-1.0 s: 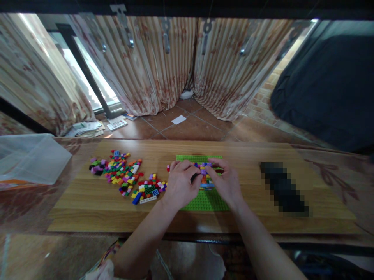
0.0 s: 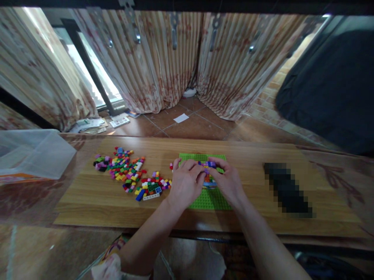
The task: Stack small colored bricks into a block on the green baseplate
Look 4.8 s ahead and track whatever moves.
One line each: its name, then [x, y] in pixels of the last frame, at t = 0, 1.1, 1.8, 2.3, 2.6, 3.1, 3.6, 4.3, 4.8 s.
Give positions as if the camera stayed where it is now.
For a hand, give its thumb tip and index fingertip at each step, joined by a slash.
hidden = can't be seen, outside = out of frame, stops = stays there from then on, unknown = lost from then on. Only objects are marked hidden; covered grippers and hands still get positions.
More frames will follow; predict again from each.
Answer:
left hand: [204, 173]/[205, 173] [170, 171]/[175, 173] [172, 172]/[176, 174] [199, 175]/[202, 176] [208, 177]/[208, 179] [209, 176]/[208, 175] [208, 176]/[209, 177] [209, 177]/[209, 182] [186, 163]/[190, 163]
right hand: [207, 167]/[206, 160] [224, 158]/[220, 159] [221, 158]/[220, 160] [221, 157]/[218, 159] [220, 158]/[218, 158] [220, 159]/[218, 159] stops

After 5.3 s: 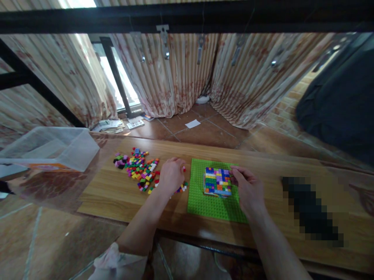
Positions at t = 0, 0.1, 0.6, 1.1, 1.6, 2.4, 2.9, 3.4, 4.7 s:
small red brick: [185, 169] [185, 169] [185, 172] hidden hidden [218, 179] hidden hidden [218, 182]
left hand: [181, 168]/[186, 166] [181, 170]/[187, 168] [181, 171]/[182, 176] [183, 172]/[185, 175] [210, 180]/[215, 182] [218, 182]/[220, 186] [217, 182]/[219, 181] [216, 182]/[222, 184] [178, 169]/[183, 168]

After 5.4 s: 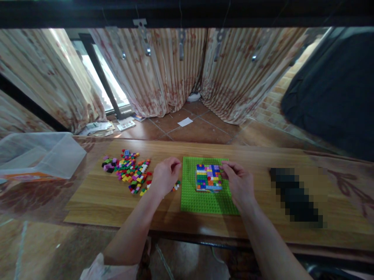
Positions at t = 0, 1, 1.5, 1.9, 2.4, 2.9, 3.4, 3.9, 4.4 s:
left hand: [179, 165]/[182, 168] [196, 170]/[199, 167] [206, 171]/[208, 173] [206, 170]/[207, 171] [207, 173]/[209, 174] [205, 175]/[209, 172] [161, 166]/[167, 166] [158, 175]/[163, 178] [160, 196]/[169, 192]

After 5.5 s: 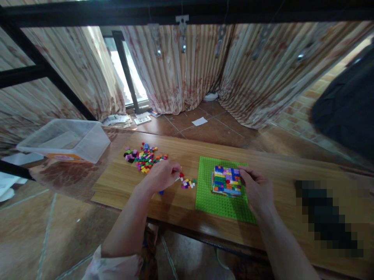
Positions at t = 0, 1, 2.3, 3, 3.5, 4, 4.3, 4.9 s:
small green brick: [195, 180] [197, 178] [213, 167] [213, 167] [214, 168] [214, 168] [214, 167] hidden
left hand: [177, 174]/[180, 177] [195, 181]/[198, 182] [211, 167]/[215, 172] [214, 168]/[217, 170] [214, 170]/[217, 169] [218, 171]/[216, 171] [214, 169]/[217, 170] [223, 171]/[225, 172]

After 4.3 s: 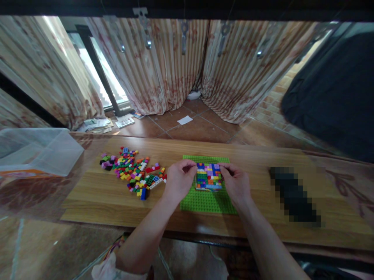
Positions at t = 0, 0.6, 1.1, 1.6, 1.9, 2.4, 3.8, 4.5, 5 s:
left hand: [195, 168]/[199, 168] [204, 168]/[206, 169] [205, 169]/[205, 171] [205, 173]/[206, 172] [204, 171]/[206, 172] [204, 169]/[206, 172] [172, 173]/[177, 174] [173, 183]/[181, 184] [171, 177]/[178, 180]

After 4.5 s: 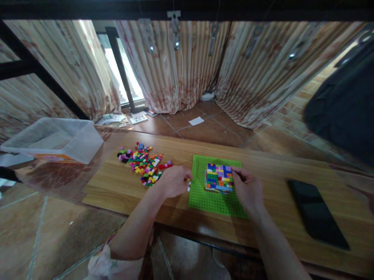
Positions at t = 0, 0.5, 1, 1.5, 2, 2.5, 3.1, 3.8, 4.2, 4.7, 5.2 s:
small yellow brick: hidden hidden [197, 165] [208, 168] [211, 168] [209, 164] [210, 164] [210, 165] [210, 165] [209, 170] [209, 170]
left hand: [184, 181]/[192, 183] [183, 175]/[189, 179] [195, 167]/[201, 166] [207, 170]/[215, 166] [208, 170]/[215, 165] [211, 167]/[211, 163] [211, 167]/[211, 163] [212, 168]/[213, 165] [211, 168]/[212, 165] [190, 174]/[194, 176] [187, 180]/[192, 186]

